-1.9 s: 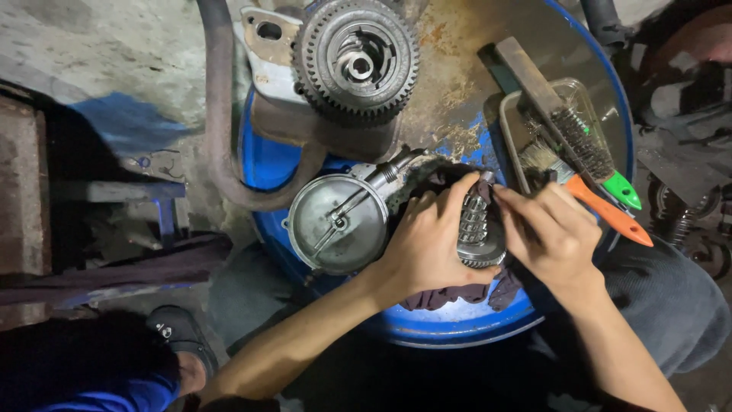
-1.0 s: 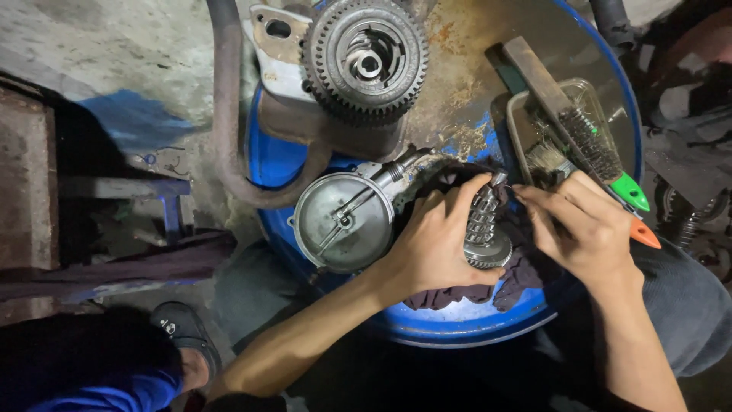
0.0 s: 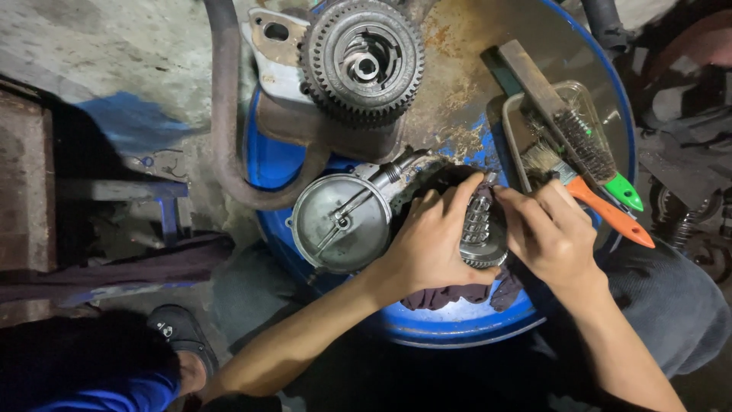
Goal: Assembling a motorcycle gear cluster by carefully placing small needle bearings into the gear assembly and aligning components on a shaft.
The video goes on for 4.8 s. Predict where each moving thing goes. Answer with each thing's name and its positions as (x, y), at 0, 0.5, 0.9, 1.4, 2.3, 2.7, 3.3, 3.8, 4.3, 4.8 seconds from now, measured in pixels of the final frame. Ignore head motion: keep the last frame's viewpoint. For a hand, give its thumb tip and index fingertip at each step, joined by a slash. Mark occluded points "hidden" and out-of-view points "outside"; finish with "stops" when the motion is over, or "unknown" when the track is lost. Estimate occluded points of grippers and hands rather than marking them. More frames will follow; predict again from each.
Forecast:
steel transmission gear cluster: (480, 230) (480, 229) (480, 229) (474, 218) (474, 221) (474, 223) (473, 220) (457, 218) (453, 211) (452, 212)
small thin wire clip: (503, 184) (503, 182) (495, 187) (489, 199) (491, 196) (492, 194) (506, 187) (491, 199) (471, 205) (464, 218)
left hand: (495, 270)/(480, 174) (495, 273)/(482, 175) (493, 273)/(480, 187) (496, 263)/(475, 173) (491, 270)/(478, 180) (491, 272)/(476, 180) (488, 271)/(476, 178) (463, 270)/(463, 170) (460, 259)/(469, 149) (462, 261)/(471, 149)
right hand: (503, 200)/(504, 190) (523, 187)/(518, 187) (507, 190)/(505, 191) (501, 203)/(499, 197) (499, 209)/(493, 198) (505, 198)/(502, 190) (518, 186)/(516, 185) (502, 200)/(499, 192) (482, 208)/(481, 199) (480, 220)/(471, 211)

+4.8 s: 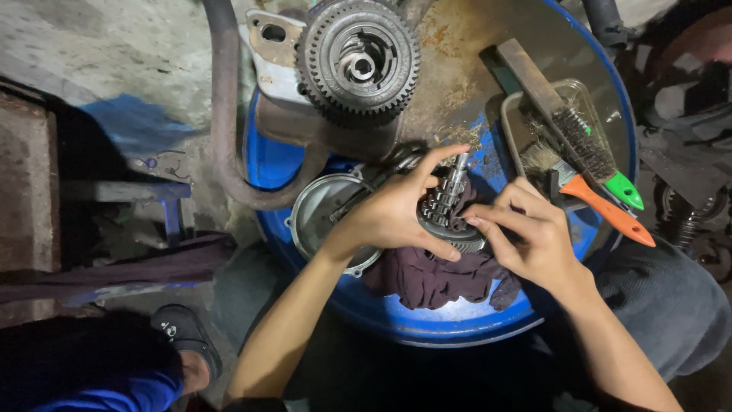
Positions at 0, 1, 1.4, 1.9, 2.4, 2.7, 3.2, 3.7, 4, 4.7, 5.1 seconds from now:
small thin wire clip: (461, 217) hidden hidden (475, 186) (489, 197) (474, 200) (480, 191) (486, 183) (474, 194) hidden hidden
left hand: (458, 260)/(467, 149) (462, 261)/(468, 151) (461, 262)/(468, 151) (463, 268)/(473, 158) (459, 261)/(467, 149) (450, 254)/(468, 142) (448, 261)/(469, 145) (447, 261)/(469, 146) (448, 258)/(468, 146) (449, 252)/(465, 140) (446, 251)/(463, 139)
right hand: (477, 219)/(467, 210) (478, 206)/(474, 196) (481, 199)/(480, 192) (489, 191)/(488, 182) (499, 195)/(497, 191) (484, 201)/(483, 194) (484, 188)/(484, 185) (497, 181)/(493, 183) (482, 194)/(481, 192) (480, 190)/(478, 191) (478, 188)/(476, 187)

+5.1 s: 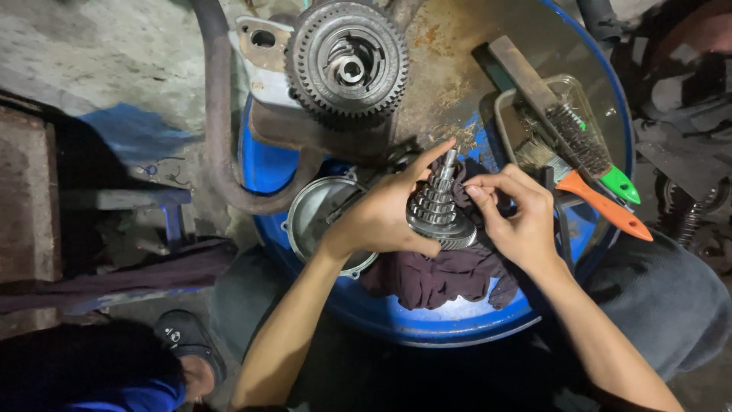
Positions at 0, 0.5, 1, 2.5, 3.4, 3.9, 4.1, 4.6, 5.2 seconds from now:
steel transmission gear cluster: (438, 208) (435, 211) (435, 220) (434, 235) stops
left hand: (440, 250)/(453, 138) (427, 254)/(454, 140) (442, 270)/(453, 148) (461, 209)/(460, 201) (425, 231)/(443, 197) (423, 225)/(444, 198) (425, 226)/(447, 199) (434, 224)/(447, 201) (432, 221)/(439, 202)
right hand: (472, 186)/(470, 185) (473, 202)/(469, 205) (462, 208)/(460, 209) (461, 226)/(461, 223) (463, 220)/(467, 224) (463, 215)/(466, 221) (476, 208)/(475, 211) (471, 212)/(470, 216) (467, 225)/(476, 231)

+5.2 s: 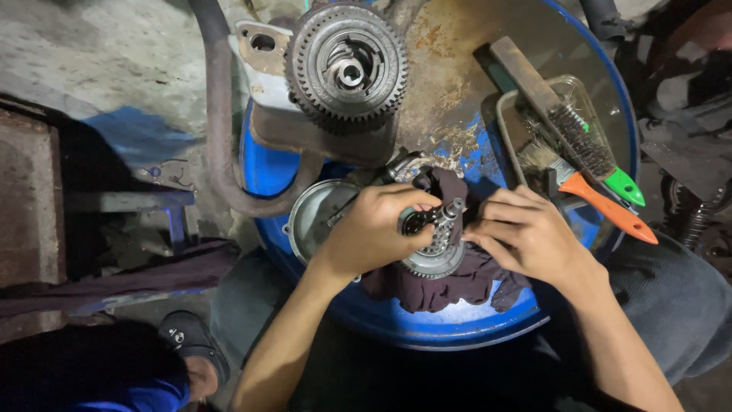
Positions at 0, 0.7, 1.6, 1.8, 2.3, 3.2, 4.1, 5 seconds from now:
left hand: (432, 226)/(440, 206) (434, 223)/(440, 207) (427, 227)/(437, 209) (420, 240)/(437, 211) (429, 246)/(433, 211) stops
right hand: (467, 230)/(477, 235) (465, 229)/(471, 233) (467, 228)/(469, 233) (459, 236)/(463, 244) (460, 247)/(470, 260) (453, 247)/(463, 266) (448, 252)/(446, 247) (442, 259)/(440, 255)

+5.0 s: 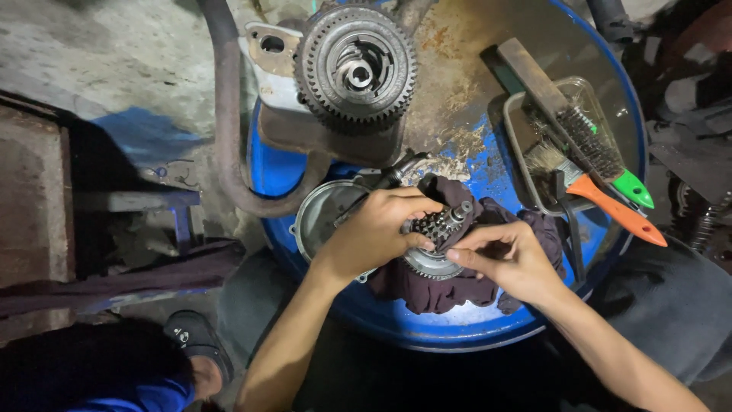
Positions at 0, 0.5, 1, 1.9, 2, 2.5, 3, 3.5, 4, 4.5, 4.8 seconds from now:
right hand: (448, 260)/(447, 256) (447, 256)/(446, 256) (445, 255)/(445, 254) (454, 255)/(454, 269) (454, 253)/(457, 275) (445, 258)/(450, 280) (433, 253)/(437, 280) (438, 254)/(440, 278) (461, 257)/(458, 280) (477, 228)/(474, 240) (487, 211)/(484, 223)

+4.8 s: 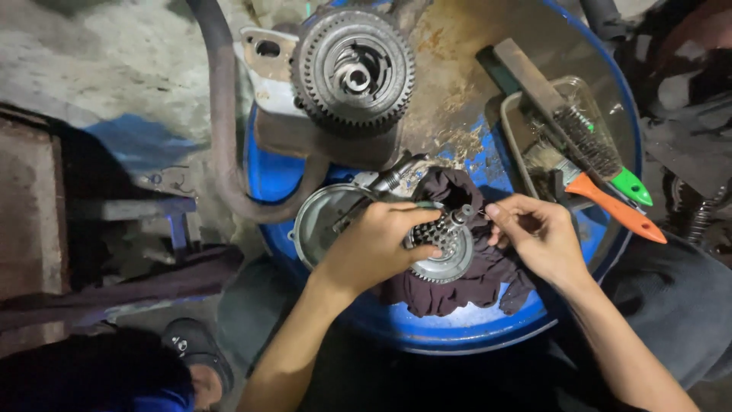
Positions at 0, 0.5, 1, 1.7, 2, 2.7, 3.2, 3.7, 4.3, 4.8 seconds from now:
small thin wire clip: (480, 213) (510, 228) (499, 240) (503, 240) (493, 247) (498, 231) (493, 217) (487, 217) (509, 211) (493, 228)
left hand: (440, 253)/(441, 216) (484, 241)/(478, 191) (478, 230)/(488, 230) (486, 233)/(501, 234) (482, 231)/(496, 236) (480, 225)/(491, 229) (474, 220)/(478, 216) (463, 206)/(474, 204) (496, 252)/(454, 232) (467, 225)/(453, 223)
right hand: (488, 209)/(485, 221) (532, 218)/(524, 226) (530, 224)/(522, 231) (520, 220)/(508, 236) (508, 226)/(499, 249) (511, 236)/(508, 221) (504, 223)/(504, 218) (502, 229)/(499, 226) (516, 217)/(516, 223) (504, 236)/(506, 239)

